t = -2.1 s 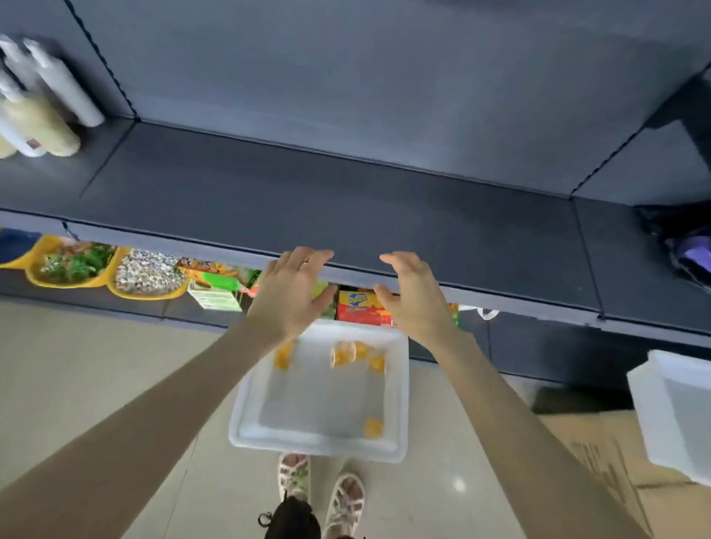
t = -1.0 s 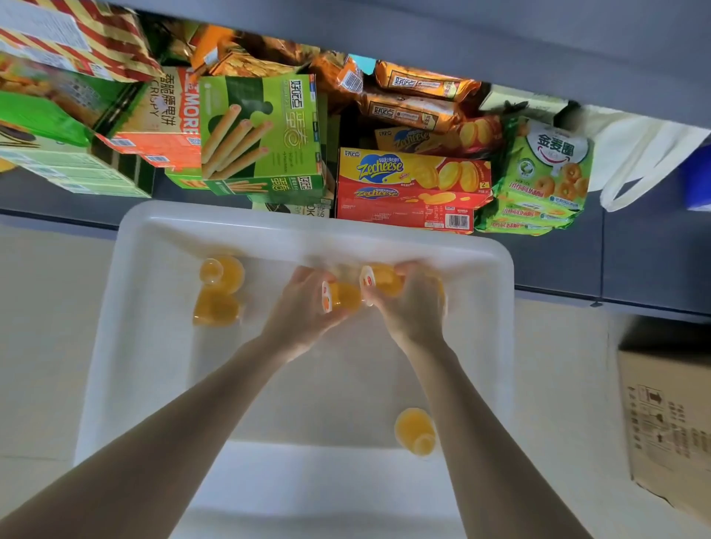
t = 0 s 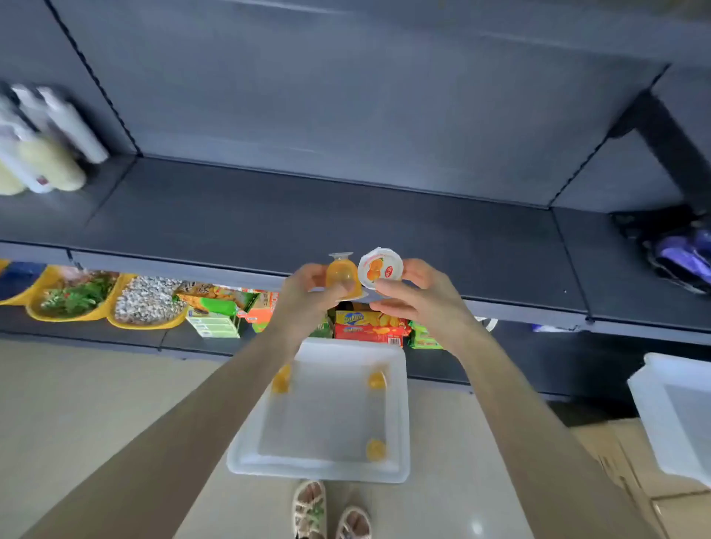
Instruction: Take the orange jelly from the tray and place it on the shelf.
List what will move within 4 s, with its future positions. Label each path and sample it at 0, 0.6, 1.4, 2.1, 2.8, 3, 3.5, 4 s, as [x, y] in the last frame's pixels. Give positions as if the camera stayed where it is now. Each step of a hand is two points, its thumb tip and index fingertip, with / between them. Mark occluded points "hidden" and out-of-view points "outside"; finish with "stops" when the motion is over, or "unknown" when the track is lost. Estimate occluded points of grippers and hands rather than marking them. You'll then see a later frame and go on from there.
orange jelly cup: [342, 276] outside outside outside outside stops
orange jelly cup: [380, 270] outside outside outside stops
left hand: [359, 280]/[347, 274] outside outside outside [323, 70]/[314, 5] [296, 200]/[286, 157] [274, 346]/[269, 328] [280, 378]/[269, 380]
right hand: [375, 286]/[382, 271] outside outside outside [404, 52]/outside [358, 183]/[368, 140] [313, 342]/[322, 326] [288, 370]/[300, 366]

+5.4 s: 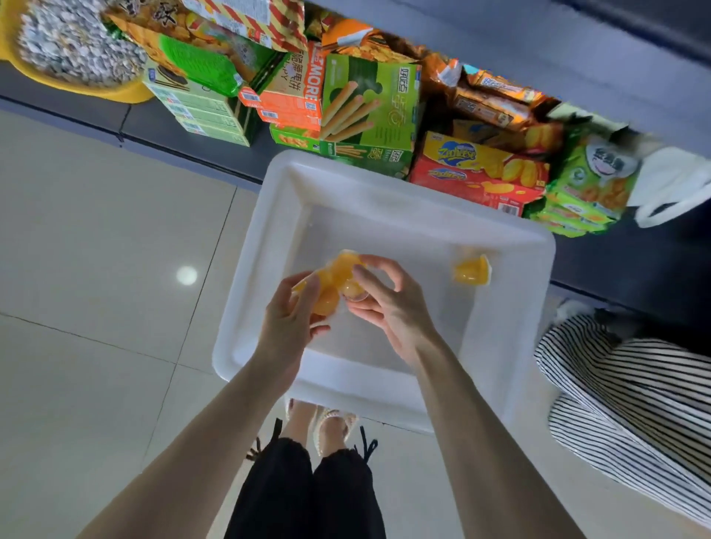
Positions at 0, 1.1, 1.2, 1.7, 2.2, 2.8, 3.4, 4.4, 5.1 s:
orange jelly cup: [472, 270] [472, 270] [472, 270] [472, 270] [472, 270] [472, 270] [472, 270] [460, 271] [463, 298]

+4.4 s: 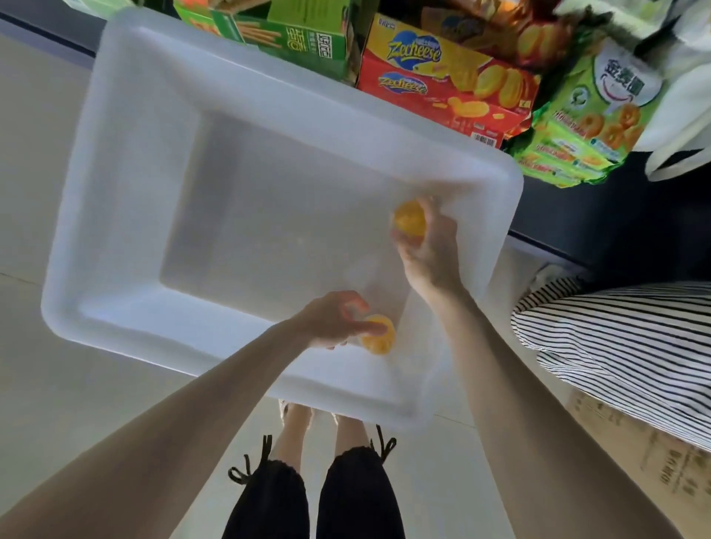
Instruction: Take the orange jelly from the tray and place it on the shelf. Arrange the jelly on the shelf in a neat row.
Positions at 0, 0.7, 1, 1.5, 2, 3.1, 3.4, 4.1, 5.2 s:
orange jelly cup: [377, 335] [373, 336] [364, 320] hidden hidden hidden hidden hidden hidden
orange jelly cup: [411, 219] [405, 254] [430, 270] hidden hidden hidden hidden hidden hidden
left hand: [386, 328]/[371, 312] [374, 352]/[375, 322] [358, 361]/[359, 293] unknown
right hand: [393, 224]/[413, 197] [391, 254]/[401, 240] [427, 279]/[463, 260] unknown

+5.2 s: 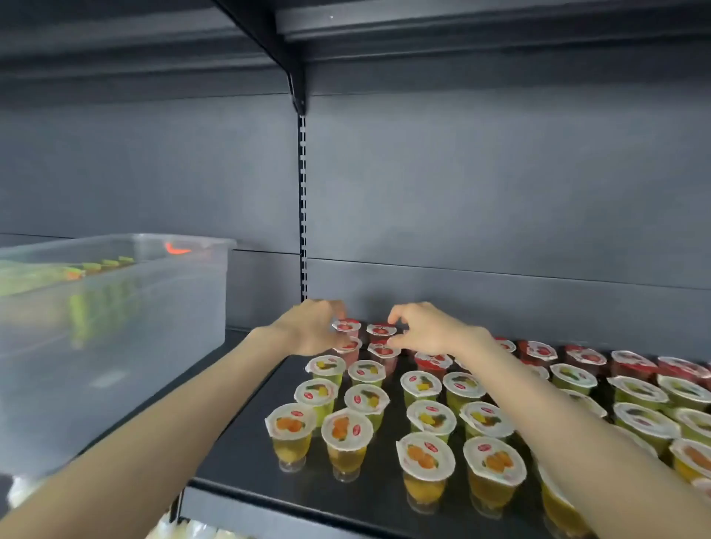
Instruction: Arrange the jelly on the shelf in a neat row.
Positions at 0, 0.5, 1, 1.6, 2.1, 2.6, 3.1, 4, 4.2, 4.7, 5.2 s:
red jelly cup: [348, 350] [347, 349] [336, 347] stops
left hand: [350, 337]/[345, 315] [356, 346]/[345, 343] [346, 345]/[338, 343] [348, 343]/[338, 346] [347, 338]/[342, 334] [337, 370]/[337, 366] [339, 364]/[337, 363] [329, 392]/[332, 387] [326, 399]/[334, 390] [326, 392]/[331, 385] [317, 390]/[324, 386]
right hand: [388, 338]/[388, 321] [367, 349]/[382, 338] [363, 348]/[373, 343] [370, 349]/[375, 340] [362, 344]/[369, 325] [351, 371]/[358, 364] [358, 368]/[362, 361] [345, 390]/[347, 364] [342, 396]/[346, 386] [349, 395]/[351, 384] [343, 398]/[348, 375]

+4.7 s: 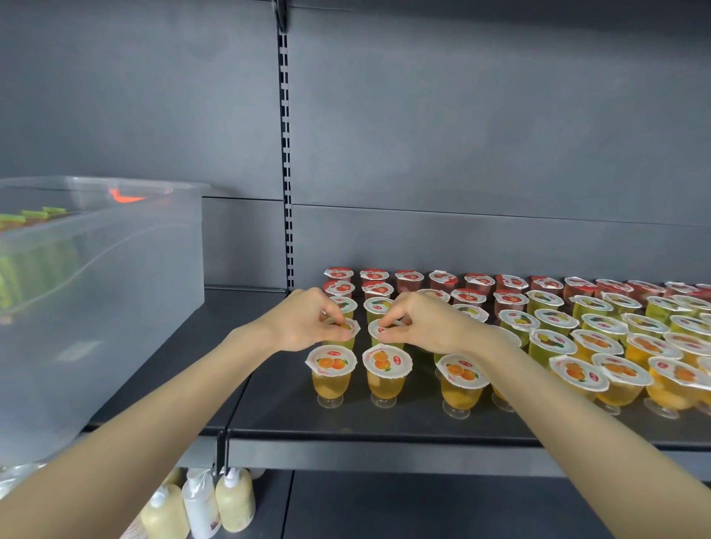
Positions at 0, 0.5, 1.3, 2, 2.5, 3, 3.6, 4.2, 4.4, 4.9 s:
red jelly cup: hidden hidden [469, 299] [469, 299] [469, 299] [469, 299] [469, 299] [461, 296] [454, 295] [453, 295]
left hand: [353, 330]/[353, 324] [353, 326]/[353, 323] [341, 394]/[352, 354] [345, 393]/[354, 356] [355, 393]/[358, 354] [398, 292]/[404, 255] [449, 287]/[436, 273] [435, 291]/[431, 290] [431, 290]/[426, 289] [428, 290]/[424, 286]
right hand: [377, 330]/[371, 321] [378, 331]/[374, 312] [395, 381]/[377, 357] [393, 381]/[376, 354] [389, 394]/[373, 349] [444, 296]/[436, 263] [462, 286]/[460, 274] [456, 295]/[452, 287] [450, 293]/[450, 292] [451, 291]/[443, 285]

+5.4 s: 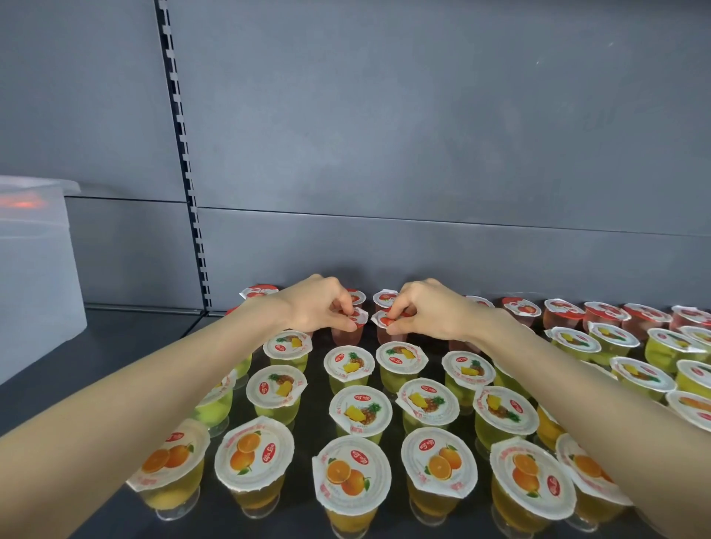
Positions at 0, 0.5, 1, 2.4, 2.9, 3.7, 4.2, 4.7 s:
green jelly cup: [349, 368] [349, 368] [349, 368] [348, 355] [349, 356] [352, 349] stops
green jelly cup: [360, 416] [360, 416] [360, 416] [360, 416] [360, 416] [366, 415] [346, 398] [346, 399]
green jelly cup: [428, 408] [428, 408] [428, 408] [428, 408] [428, 408] [423, 402] [407, 398] [406, 398]
left hand: [359, 322]/[356, 318] [364, 311]/[358, 305] [359, 363]/[368, 348] [353, 352]/[363, 341] [355, 351]/[363, 339] [385, 421]/[378, 406] [362, 397]/[365, 386] [359, 396]/[366, 379]
right hand: [385, 323]/[381, 315] [384, 319]/[383, 303] [389, 357]/[379, 337] [393, 352]/[382, 341] [391, 354]/[382, 343] [406, 406]/[396, 384] [394, 395]/[387, 378] [397, 398]/[387, 379]

